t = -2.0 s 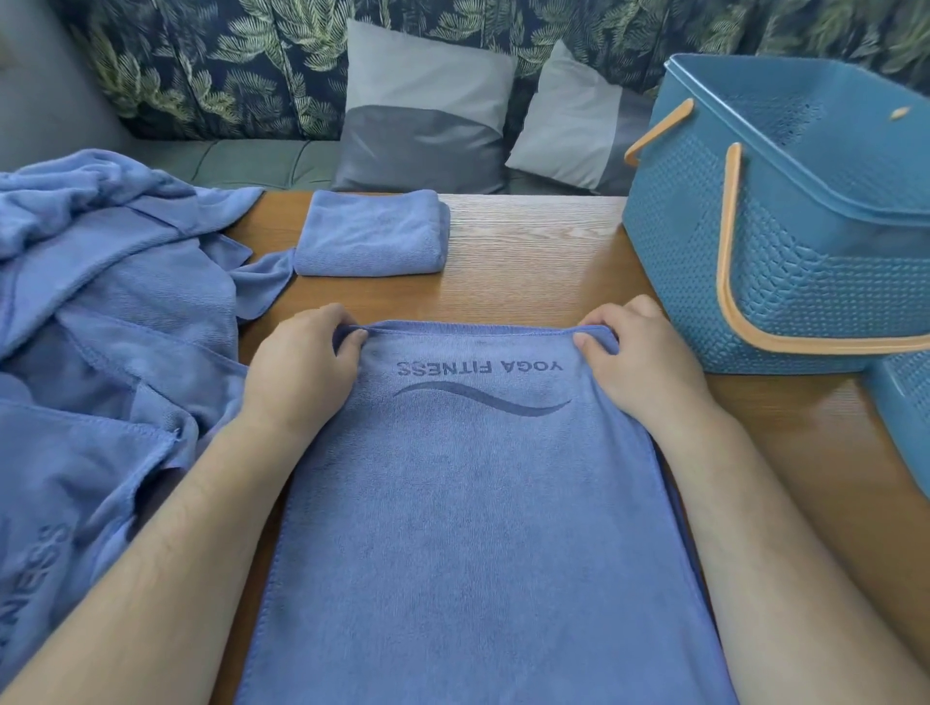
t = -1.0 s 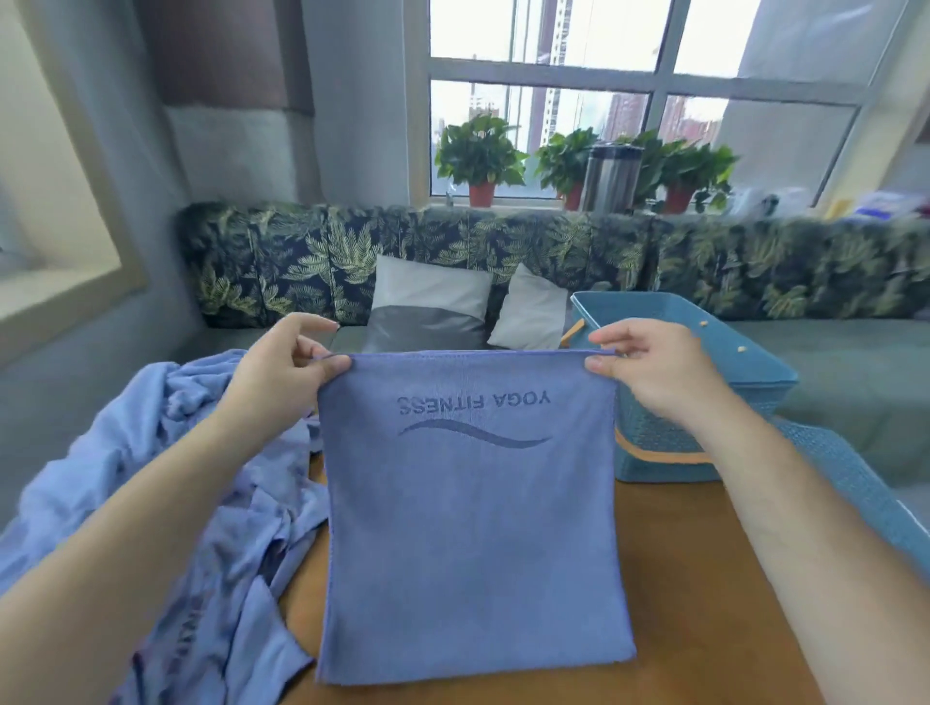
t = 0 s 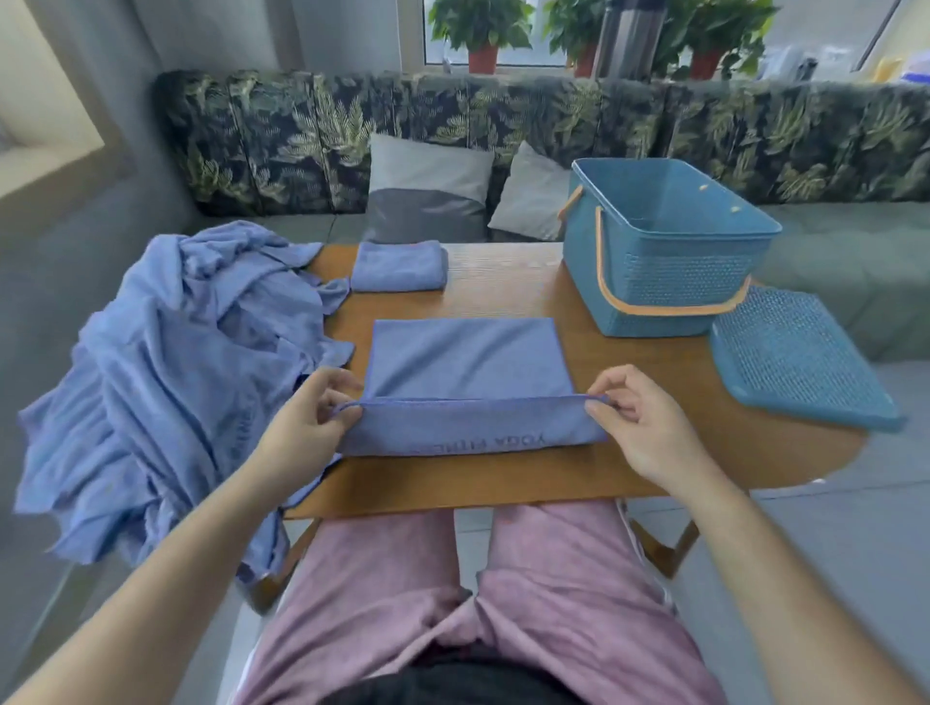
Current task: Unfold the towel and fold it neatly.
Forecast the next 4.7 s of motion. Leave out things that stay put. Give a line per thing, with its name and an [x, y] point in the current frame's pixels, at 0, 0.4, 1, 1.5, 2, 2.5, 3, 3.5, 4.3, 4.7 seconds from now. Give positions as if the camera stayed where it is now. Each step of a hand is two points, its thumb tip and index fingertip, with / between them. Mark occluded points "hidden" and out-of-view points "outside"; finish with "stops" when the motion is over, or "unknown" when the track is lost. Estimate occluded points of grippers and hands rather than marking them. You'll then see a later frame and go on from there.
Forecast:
blue Yoga Fitness towel: [468, 390] [475, 383] [474, 373] [473, 368] [472, 378] [469, 381] [462, 378] [459, 377] [472, 391] [470, 391]
left hand: [359, 407]/[362, 398] [369, 332]/[394, 338] [383, 332]/[400, 330] [476, 361]/[491, 338] [458, 372]/[437, 365] [459, 388]/[459, 355] [476, 459]/[480, 421] [459, 448]/[456, 434] [421, 381]/[424, 358] [433, 393]/[432, 393]
right hand: [590, 412]/[588, 400] [585, 347]/[562, 349] [551, 348]/[550, 332] [478, 364]/[488, 336] [502, 346]/[504, 321] [505, 393]/[506, 363] [496, 446]/[487, 423] [496, 462]/[485, 419] [521, 381]/[553, 331] [521, 397]/[513, 391]

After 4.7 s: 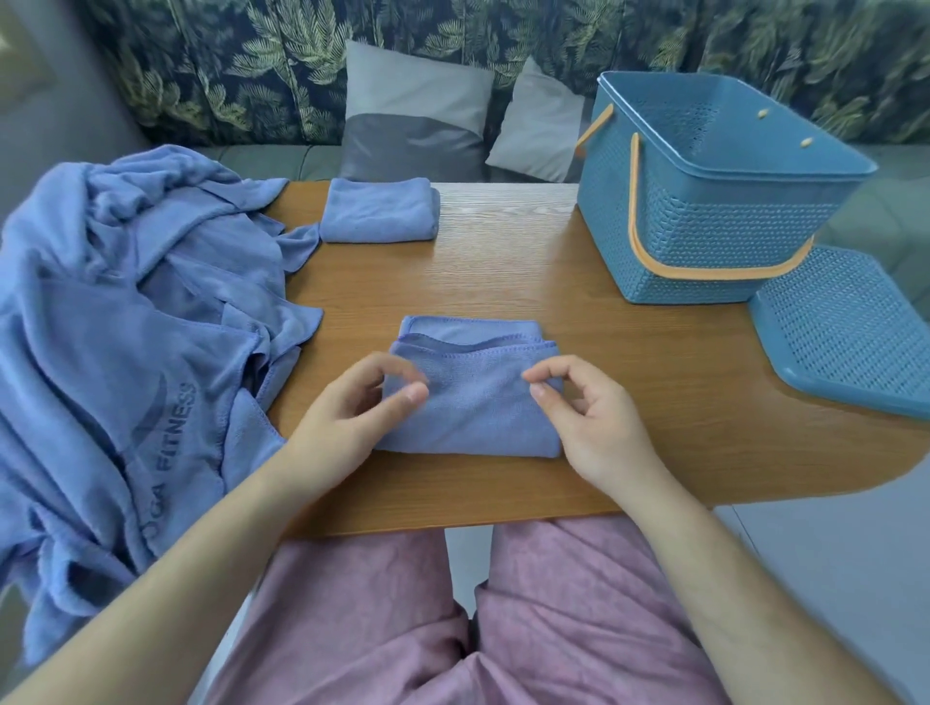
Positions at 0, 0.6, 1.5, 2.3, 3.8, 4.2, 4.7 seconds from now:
blue Yoga Fitness towel: [472, 390] [481, 399] [477, 391] [504, 234] [501, 204] stops
blue Yoga Fitness towel: [116, 392] [116, 392] [116, 392] [116, 392] [116, 392] [181, 395] [166, 354]
left hand: [423, 388]/[422, 384] [429, 419]/[431, 364] [466, 426]/[442, 354] [490, 292]/[487, 267] [195, 272]/[195, 254] [32, 270]/[10, 273] [37, 230]/[60, 214]
right hand: [534, 387]/[526, 381] [545, 399]/[533, 360] [487, 415]/[496, 365] [509, 280]/[509, 247] [236, 278]/[229, 267] [105, 266]/[99, 276] [121, 251]/[120, 249]

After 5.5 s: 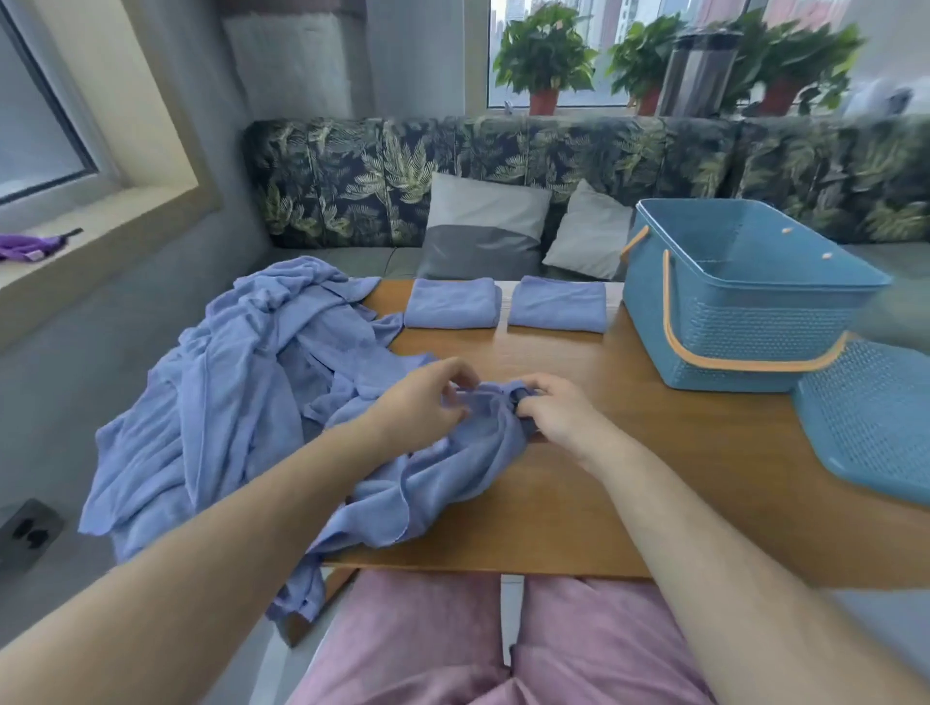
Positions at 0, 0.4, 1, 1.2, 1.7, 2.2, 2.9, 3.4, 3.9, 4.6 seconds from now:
blue Yoga Fitness towel: [429, 472] [452, 483] [462, 431] [451, 398] [461, 270] [466, 343] [452, 366] [466, 309] [498, 320] [502, 359]
left hand: [458, 400]/[470, 388] [493, 431]/[455, 439] [434, 325]/[428, 336] [399, 283]/[391, 283] [316, 96]/[320, 72] [339, 227]/[349, 230] [345, 273]/[352, 271] [308, 161]/[312, 146] [376, 145]/[361, 158] [400, 362]/[397, 373]
right hand: [524, 413]/[502, 400] [559, 422]/[578, 445] [611, 364]/[614, 380] [621, 310]/[617, 312] [649, 52]/[644, 58] [602, 246]/[582, 238] [582, 284]/[569, 268] [620, 244]/[594, 193] [649, 143]/[657, 155] [628, 370]/[627, 371]

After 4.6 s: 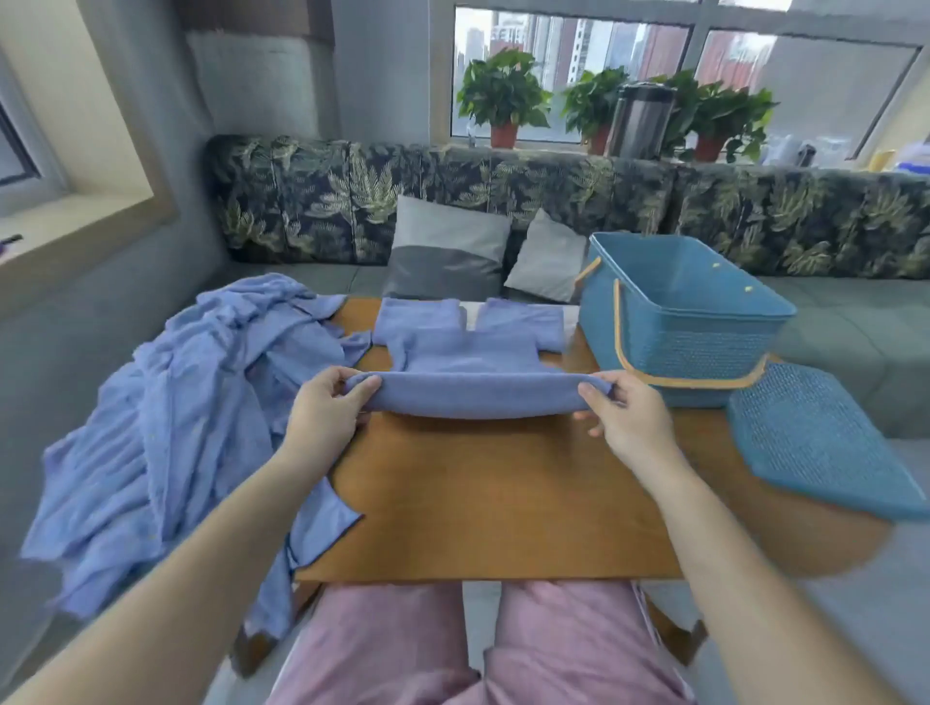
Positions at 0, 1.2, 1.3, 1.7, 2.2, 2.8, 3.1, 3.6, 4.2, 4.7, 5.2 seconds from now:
blue Yoga Fitness towel: [472, 378] [479, 450] [486, 468] [486, 483] [485, 503] [483, 484] [494, 481] [491, 476] [488, 474] [483, 479] [485, 462]
left hand: [374, 381]/[371, 391] [465, 477]/[456, 437] [473, 504]/[463, 460] [477, 456]/[468, 421] [460, 397]/[456, 395] [462, 391]/[445, 391] [451, 392]/[429, 387] [416, 373]/[405, 376] [399, 379]/[394, 378] [393, 380]/[392, 378] [400, 363]/[398, 362]
right hand: [586, 389]/[585, 390] [491, 483]/[501, 442] [501, 506]/[509, 465] [489, 459]/[493, 426] [479, 405]/[477, 397] [485, 400]/[485, 391] [540, 409]/[534, 405] [545, 404]/[549, 400] [545, 380]/[548, 384] [540, 376]/[538, 377] [545, 361]/[554, 365]

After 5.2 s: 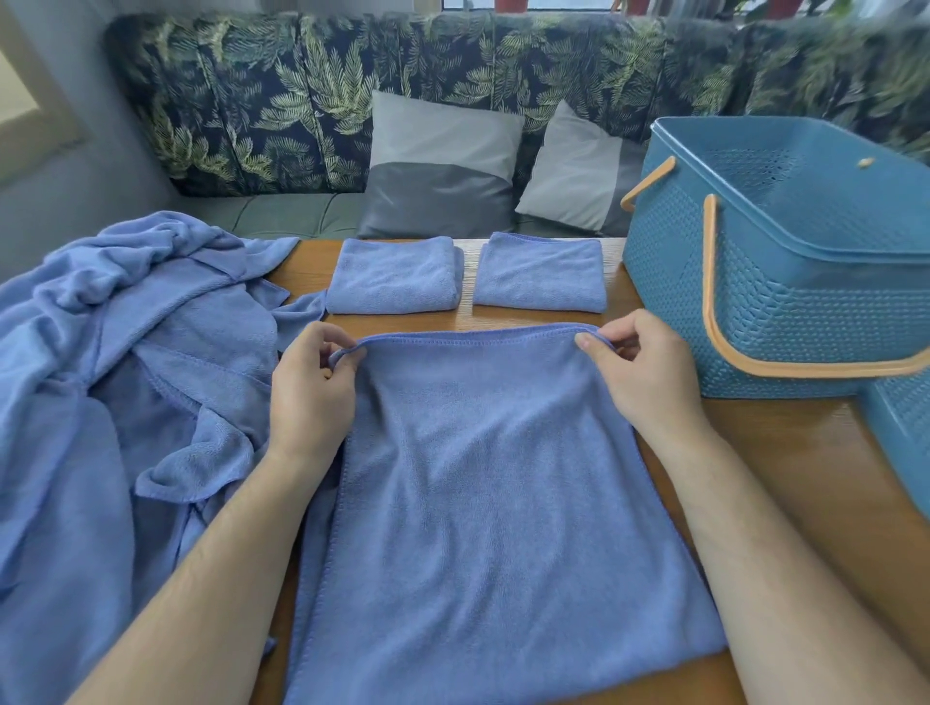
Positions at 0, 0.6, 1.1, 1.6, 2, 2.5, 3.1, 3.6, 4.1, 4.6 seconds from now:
blue Yoga Fitness towel: [494, 501] [506, 440] hidden [513, 373] [495, 323] [488, 454] [486, 461] [504, 572] [489, 515] [483, 491]
left hand: [359, 350]/[354, 350] [241, 179]/[231, 132] unknown
right hand: [583, 336]/[598, 343] [746, 190]/[802, 168] unknown

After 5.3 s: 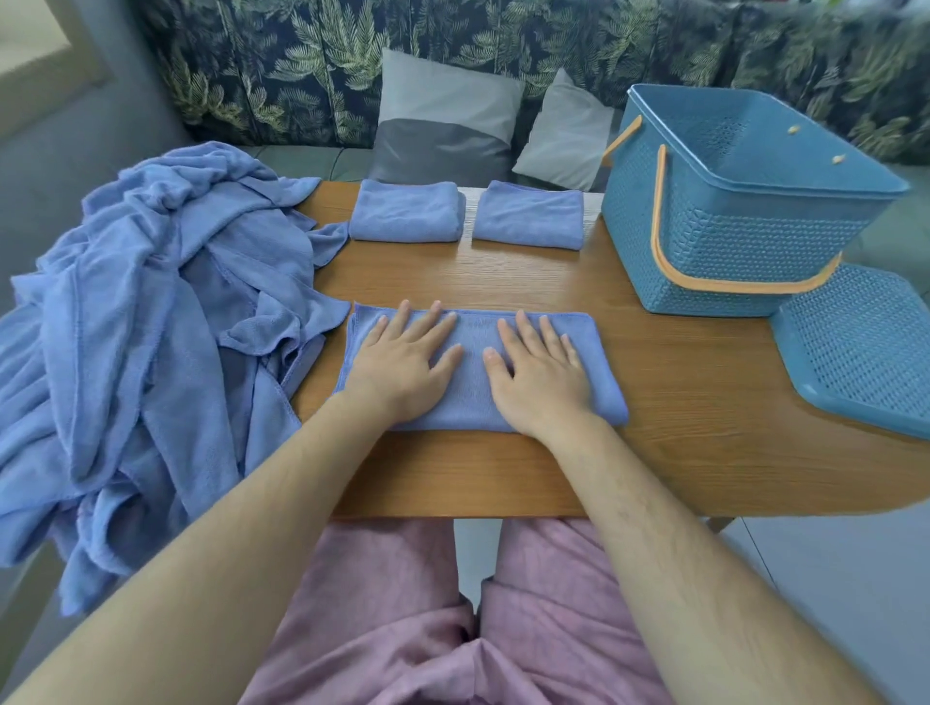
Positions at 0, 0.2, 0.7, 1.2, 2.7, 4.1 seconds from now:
blue Yoga Fitness towel: [477, 368] [471, 369] [483, 362] [489, 407] [483, 377] [487, 382]
left hand: [456, 347]/[454, 312] [425, 337]/[420, 306] [463, 363]/[484, 339] [481, 422]/[487, 370] [419, 395]/[418, 377] [424, 399]/[440, 369]
right hand: [492, 350]/[506, 319] [516, 351]/[537, 320] [476, 410]/[479, 393] [507, 416]/[501, 371] [544, 395]/[528, 387] [526, 412]/[538, 360]

